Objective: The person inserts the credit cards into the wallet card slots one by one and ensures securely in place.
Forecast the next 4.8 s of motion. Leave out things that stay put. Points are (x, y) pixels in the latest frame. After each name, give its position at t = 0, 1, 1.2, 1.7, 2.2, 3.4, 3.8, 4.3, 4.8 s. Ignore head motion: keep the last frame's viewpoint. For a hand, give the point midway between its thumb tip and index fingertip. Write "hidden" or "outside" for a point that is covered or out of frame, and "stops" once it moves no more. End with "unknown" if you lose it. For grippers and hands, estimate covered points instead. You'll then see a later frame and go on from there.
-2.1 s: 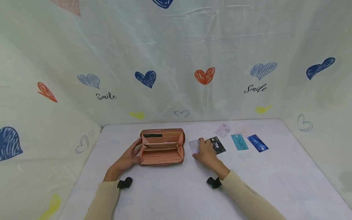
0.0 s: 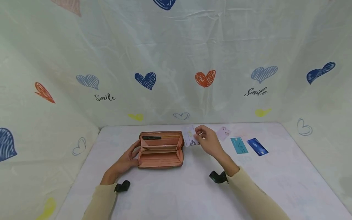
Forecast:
pale lavender card: (190, 136) (174, 131) (173, 131) (172, 133) (172, 135) (168, 138) stops
right hand: (193, 135) (177, 130) (176, 131) (174, 131) (172, 133) (170, 143) stops

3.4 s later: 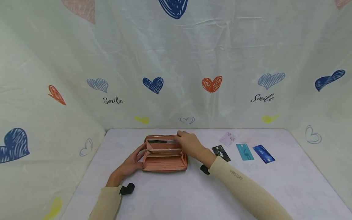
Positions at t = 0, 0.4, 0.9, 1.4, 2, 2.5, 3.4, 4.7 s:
salmon-pink zip wallet: (166, 153) (166, 154) (166, 154) (166, 154) (165, 154) (166, 154) (168, 157) (172, 160)
right hand: (175, 147) (175, 144) (175, 146) (174, 146) (178, 144) (186, 152) (187, 161) (192, 151)

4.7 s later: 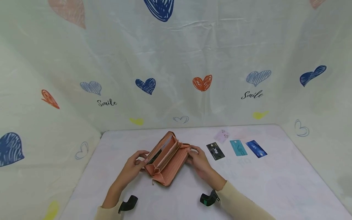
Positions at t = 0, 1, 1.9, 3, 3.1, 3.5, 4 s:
salmon-pink zip wallet: (167, 159) (169, 161) (173, 159) (173, 157) stops
left hand: (146, 157) (154, 153) (151, 158) (148, 152) (148, 154) (150, 160) (152, 160)
right hand: (187, 149) (182, 161) (189, 165) (194, 157) (194, 155) (194, 149) (196, 149)

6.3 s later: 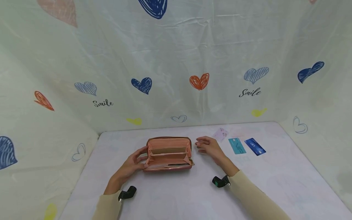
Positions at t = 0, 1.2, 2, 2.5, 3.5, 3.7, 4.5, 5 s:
black VIP card: (215, 149) (215, 149) (212, 150) (208, 145) (168, 136) (163, 136) (157, 140) (156, 141)
right hand: (196, 143) (218, 151) (214, 152) (211, 143) (170, 135) (165, 134) (158, 138) (156, 141)

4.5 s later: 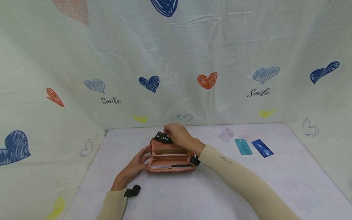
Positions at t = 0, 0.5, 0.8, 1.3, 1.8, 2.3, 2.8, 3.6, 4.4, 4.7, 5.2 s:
right hand: (164, 136) (162, 139) (161, 139) (159, 145) (159, 146) (166, 142) (189, 139) (223, 148) (241, 152) (244, 151) (245, 149)

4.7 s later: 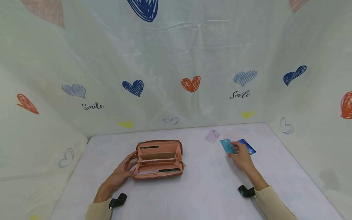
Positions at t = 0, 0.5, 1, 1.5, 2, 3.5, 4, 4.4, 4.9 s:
teal VIP card: (229, 147) (228, 146) (227, 146) (227, 147) (218, 143) (175, 138) (171, 138) stops
right hand: (229, 151) (230, 149) (230, 148) (232, 147) (222, 146) (179, 138) (175, 138) stops

